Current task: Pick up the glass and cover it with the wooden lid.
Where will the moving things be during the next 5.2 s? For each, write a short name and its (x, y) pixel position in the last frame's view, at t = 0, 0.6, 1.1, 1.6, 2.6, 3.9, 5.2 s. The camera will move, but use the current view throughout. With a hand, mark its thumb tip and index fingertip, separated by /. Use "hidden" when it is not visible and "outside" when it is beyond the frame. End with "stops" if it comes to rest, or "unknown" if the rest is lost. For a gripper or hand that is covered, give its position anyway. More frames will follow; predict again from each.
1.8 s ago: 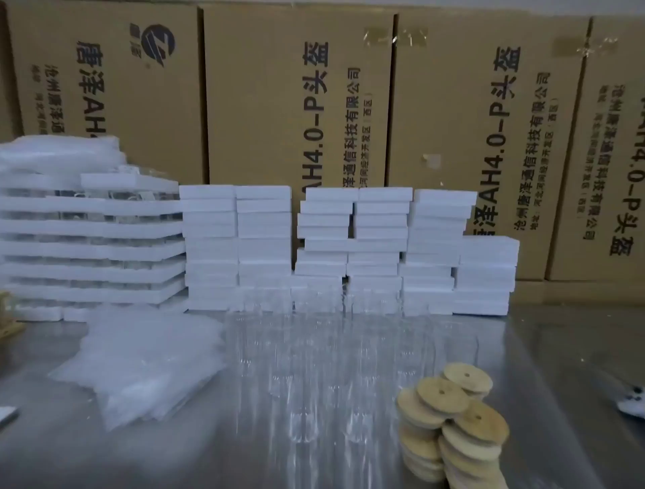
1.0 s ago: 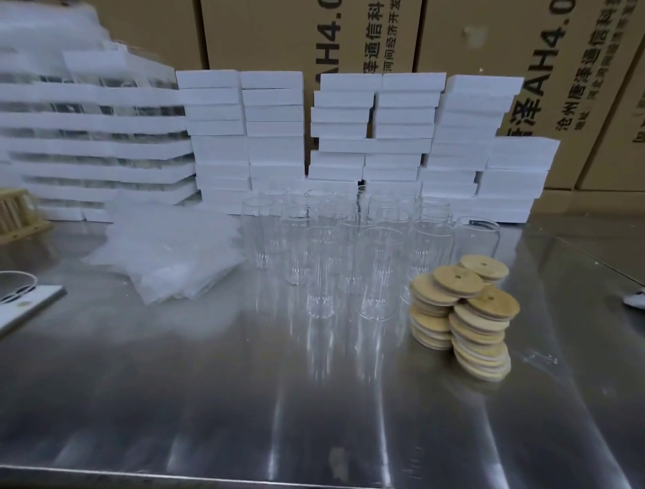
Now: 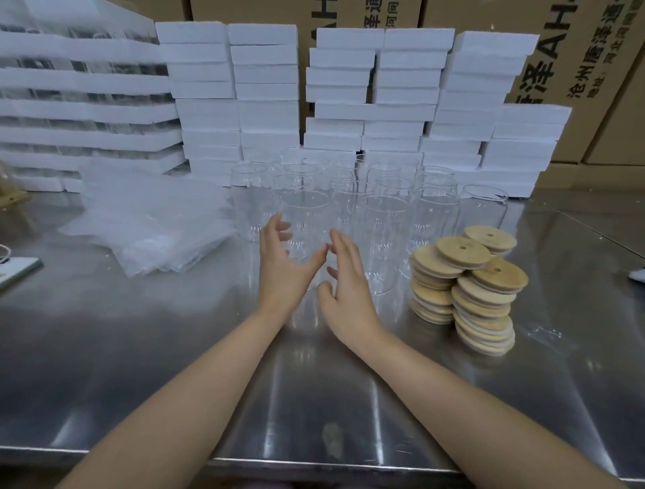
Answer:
clear drinking glass: (306, 238) (320, 245) (328, 246) (329, 238) (296, 210) (318, 231) (311, 243)
round wooden lid: (463, 251) (463, 251) (463, 251) (463, 251) (463, 251) hidden (350, 228)
left hand: (326, 244)/(283, 210) (330, 270)/(303, 223) (343, 271)/(314, 213) (333, 237)/(319, 209) (269, 198)/(322, 221) (338, 251)/(295, 214) (334, 255)/(293, 221)
right hand: (328, 283)/(333, 233) (349, 270)/(335, 229) (312, 279)/(338, 220) (339, 232)/(339, 214) (356, 229)/(342, 213) (425, 242)/(443, 234) (365, 217)/(355, 219)

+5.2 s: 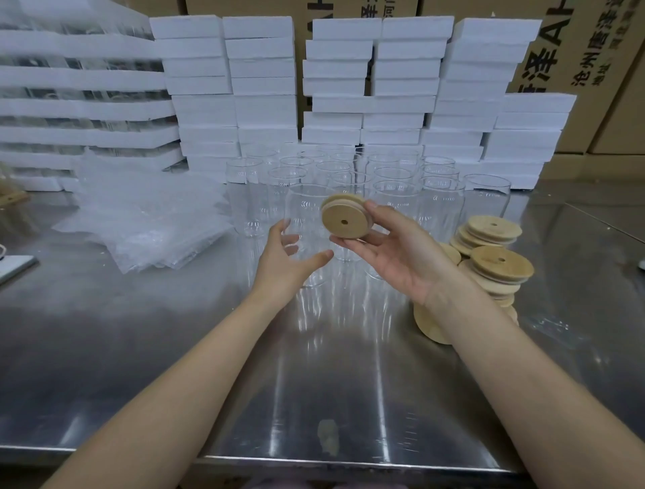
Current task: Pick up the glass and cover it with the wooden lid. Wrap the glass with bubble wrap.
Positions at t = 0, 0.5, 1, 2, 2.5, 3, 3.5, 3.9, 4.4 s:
clear drinking glass: (307, 237) (323, 242) (325, 249) (319, 245) (318, 245) (323, 247) (323, 248) (343, 210) (336, 219)
round wooden lid: (346, 218) (329, 188) (323, 200) (320, 198) (320, 196) (327, 197) (326, 199) (389, 171) (383, 190)
bubble wrap pouch: (149, 218) (149, 218) (149, 218) (150, 210) (155, 214) (222, 244) (241, 271) (254, 285) (283, 251)
left hand: (331, 248)/(289, 214) (347, 263)/(315, 225) (342, 267)/(319, 230) (187, 218)/(173, 232) (176, 203)/(165, 204) (229, 251)/(211, 250) (270, 290)/(253, 283) (286, 281)/(290, 274) (298, 226)/(302, 209)
right hand: (361, 206)/(351, 208) (328, 204)/(333, 191) (321, 225)/(325, 196) (301, 265)/(350, 193) (302, 267)/(349, 192) (305, 267)/(359, 188) (304, 268)/(343, 191) (323, 229)/(396, 188) (316, 237)/(383, 203)

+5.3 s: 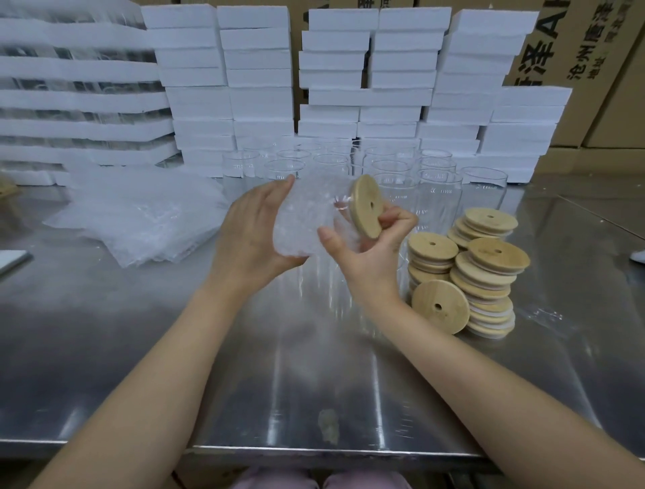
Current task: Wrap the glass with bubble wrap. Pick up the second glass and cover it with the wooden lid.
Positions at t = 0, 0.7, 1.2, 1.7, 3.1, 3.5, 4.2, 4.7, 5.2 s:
clear drinking glass: (317, 214) (280, 203) (288, 225) (299, 232) (221, 167) (226, 177) stops
round wooden lid: (367, 207) (292, 167) (286, 179) (299, 187) (218, 141) stops
bubble wrap pouch: (310, 214) (293, 183) (288, 211) (299, 217) (221, 158) (221, 158) (226, 168) stops
clear drinking glass: (391, 210) (391, 210) (391, 210) (391, 210) (391, 210) (391, 210) (391, 210) (390, 219) (360, 220)
left hand: (307, 255)/(287, 174) (307, 226)/(250, 174) (274, 236)/(292, 218) (306, 239)/(283, 207) (243, 167)/(215, 149) (202, 129)/(184, 127) (330, 224)/(319, 208) (362, 239)/(357, 227) (355, 249)/(353, 236)
right hand: (323, 231)/(375, 217) (363, 188)/(372, 156) (319, 233)/(326, 226) (330, 222)/(335, 204) (292, 284)/(276, 285) (296, 281)/(279, 284) (341, 260)/(325, 257) (374, 226)/(401, 182) (340, 231)/(353, 189)

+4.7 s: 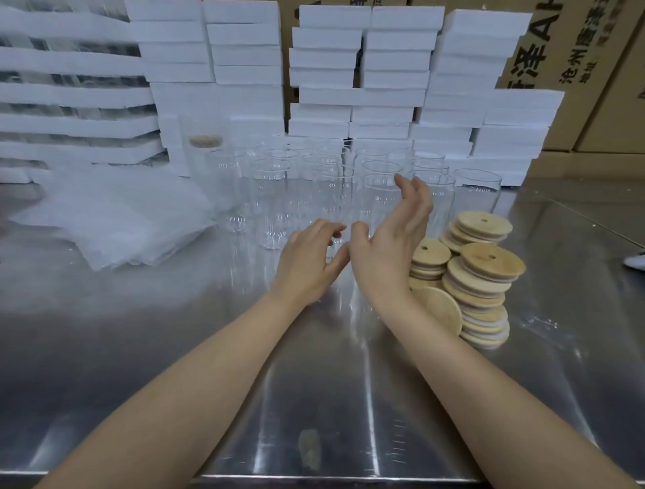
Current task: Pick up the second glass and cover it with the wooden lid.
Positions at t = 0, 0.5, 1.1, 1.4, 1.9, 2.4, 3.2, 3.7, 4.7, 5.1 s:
clear drinking glass: (381, 222) (348, 223) (313, 221) (310, 221) (319, 241) (295, 235) (305, 222) (315, 221) (302, 224) (305, 226)
left hand: (351, 243)/(346, 230) (343, 254)/(341, 239) (287, 204)/(309, 202) (257, 199)/(302, 197) (264, 195)/(312, 204) (252, 164)/(297, 173) (278, 217)/(309, 230) (284, 189)/(286, 188) (290, 210)/(304, 207) (296, 218)/(308, 208)
right hand: (363, 229)/(392, 183) (326, 234)/(341, 190) (321, 231)/(330, 198) (304, 238)/(331, 183) (293, 259)/(312, 200) (296, 254)/(289, 225) (328, 205)/(268, 242) (296, 227)/(344, 181) (384, 214)/(376, 222) (395, 253)/(390, 236)

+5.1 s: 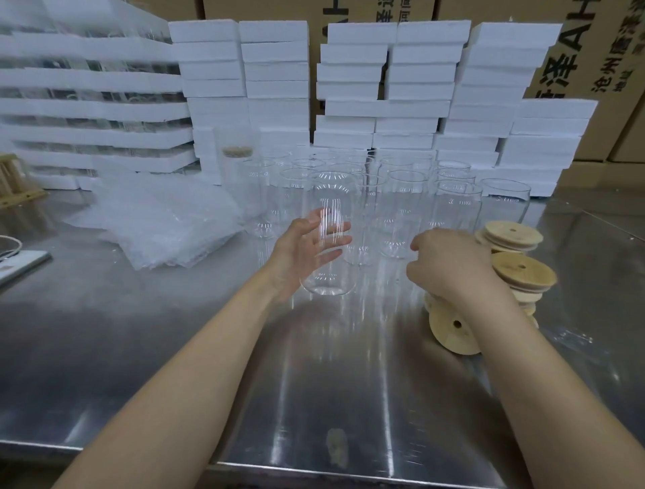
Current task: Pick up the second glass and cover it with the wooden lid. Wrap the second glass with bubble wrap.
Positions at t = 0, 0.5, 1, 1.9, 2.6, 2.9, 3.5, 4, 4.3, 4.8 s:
clear drinking glass: (331, 233) (345, 249) (330, 243) (329, 242) (362, 256) (367, 257) (366, 253) (367, 253) (368, 253) (375, 256)
round wooden lid: hidden hidden (391, 230) (406, 183) (383, 190) (370, 203) (366, 203) (368, 203) (369, 203) (377, 204)
bubble wrap pouch: (163, 219) (163, 219) (163, 219) (163, 219) (163, 219) (163, 219) (167, 214) (232, 228) (265, 278) (239, 296)
left hand: (324, 224)/(334, 216) (346, 254)/(344, 215) (335, 249)/(327, 210) (336, 247)/(328, 209) (370, 262)/(362, 221) (374, 264)/(364, 219) (197, 231)/(180, 216) (282, 219)/(265, 219) (316, 294)/(268, 290) (311, 275)/(302, 280)
right hand: (420, 261)/(415, 244) (418, 254)/(398, 225) (396, 210)/(402, 198) (392, 203)/(395, 176) (368, 206)/(386, 173) (357, 224)/(359, 195) (351, 221)/(353, 201) (354, 224)/(361, 196) (350, 226)/(372, 186) (356, 229)/(385, 175)

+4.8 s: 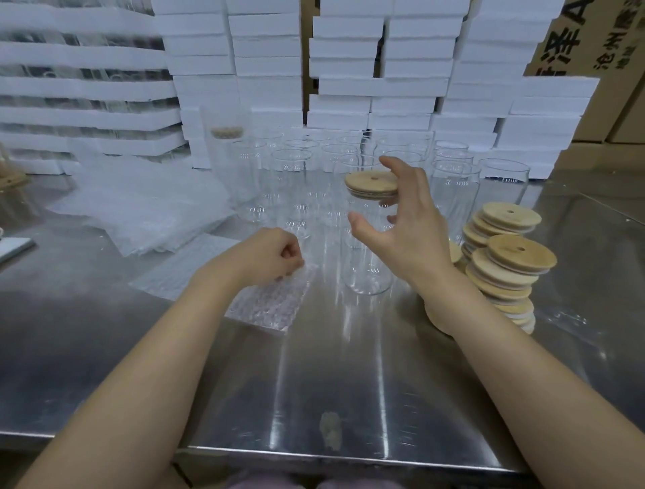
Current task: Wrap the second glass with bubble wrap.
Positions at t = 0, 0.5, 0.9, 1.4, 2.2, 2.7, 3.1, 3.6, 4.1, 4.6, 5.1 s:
clear drinking glass: (370, 239) (384, 214) (367, 202) (392, 191) (374, 206) (367, 204) (377, 202) (351, 217) (332, 214) (303, 201) (313, 207)
round wooden lid: (372, 184) (407, 156) (420, 165) (451, 158) (434, 178) (420, 174) (436, 170) (380, 193) (369, 193) (325, 168) (328, 168)
bubble wrap pouch: (230, 281) (265, 268) (271, 268) (259, 268) (280, 245) (280, 238) (293, 234) (336, 224) (328, 216) (312, 199) (323, 212)
left hand: (305, 260)/(295, 264) (321, 250)/(320, 244) (317, 247)/(323, 236) (309, 223)/(310, 216) (345, 233)/(338, 186) (362, 241)/(337, 169) (339, 260)/(329, 172) (376, 245)/(329, 156) (347, 253)/(316, 167) (328, 229)/(269, 146) (336, 240)/(297, 184)
right hand: (350, 211)/(381, 154) (377, 177)/(416, 144) (382, 174)/(428, 167) (405, 162)/(461, 161) (398, 172)/(441, 184) (382, 179)/(426, 179) (398, 168)/(443, 175) (341, 212)/(396, 194) (331, 210)/(376, 190) (385, 190)/(372, 173) (382, 175)/(381, 181)

